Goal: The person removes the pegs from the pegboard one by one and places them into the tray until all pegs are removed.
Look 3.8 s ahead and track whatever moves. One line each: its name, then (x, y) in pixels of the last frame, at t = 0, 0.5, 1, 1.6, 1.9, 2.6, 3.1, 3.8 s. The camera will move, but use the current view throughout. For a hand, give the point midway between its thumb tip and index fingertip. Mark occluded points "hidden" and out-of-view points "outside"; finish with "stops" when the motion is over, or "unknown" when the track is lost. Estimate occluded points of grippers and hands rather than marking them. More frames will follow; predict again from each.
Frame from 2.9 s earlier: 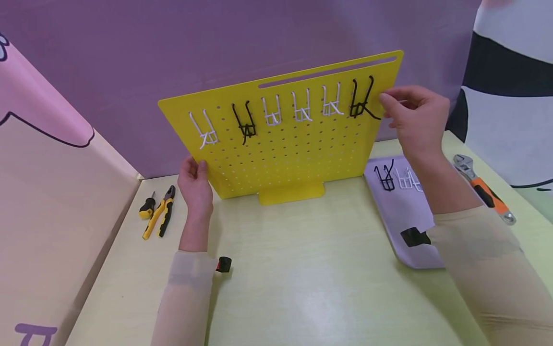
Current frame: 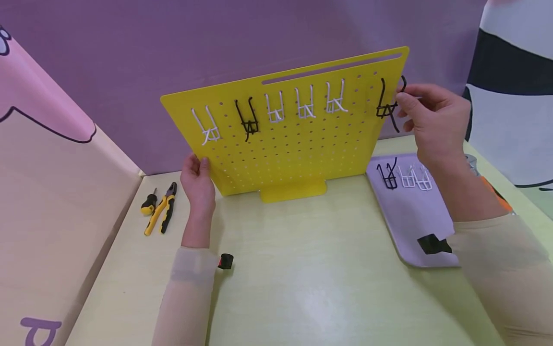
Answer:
black wire peg hook: (388, 106) (430, 119) (444, 143) (448, 165) (448, 173) (442, 179) stops
right hand: (408, 92) (445, 105) (455, 127) (458, 150) (458, 160) (452, 171) (457, 170) (467, 140)

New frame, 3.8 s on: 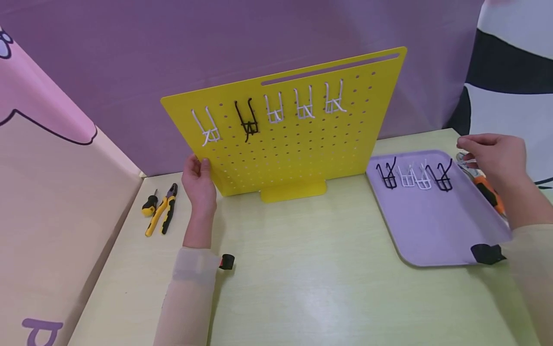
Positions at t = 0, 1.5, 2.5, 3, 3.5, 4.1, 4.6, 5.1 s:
right hand: (465, 139) (383, 102) (353, 96) (349, 93) stops

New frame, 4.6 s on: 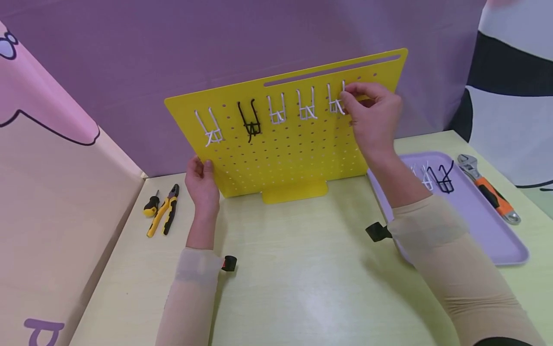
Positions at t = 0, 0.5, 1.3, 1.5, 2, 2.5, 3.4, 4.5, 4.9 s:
white wire peg hook: (336, 103) (337, 103) (367, 125) (380, 130) (391, 157) (392, 179) (397, 198) (396, 203) (396, 203)
right hand: (350, 93) (350, 94) (382, 115) (392, 122) (403, 146) (400, 172) (404, 189) unknown

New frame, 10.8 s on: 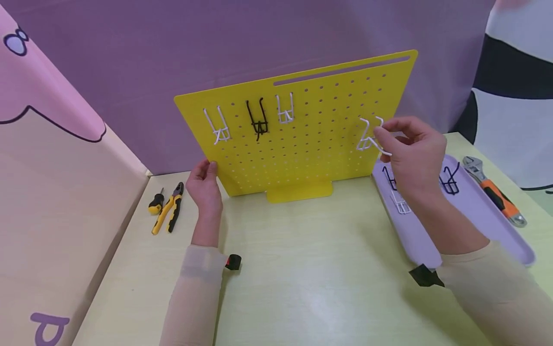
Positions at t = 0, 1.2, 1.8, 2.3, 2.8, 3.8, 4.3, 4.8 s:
white wire peg hook: (368, 139) (453, 182) (435, 197) (423, 204) stops
right hand: (384, 129) (463, 177) (441, 188) (434, 195) (433, 197) (440, 164) (422, 144) (384, 130)

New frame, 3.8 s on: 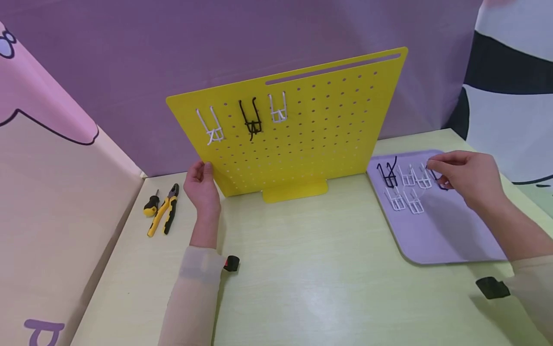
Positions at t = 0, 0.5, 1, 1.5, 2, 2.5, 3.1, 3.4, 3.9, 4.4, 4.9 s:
right hand: (433, 161) (414, 141) (376, 127) (339, 121) (320, 117) (309, 111) (297, 107) stops

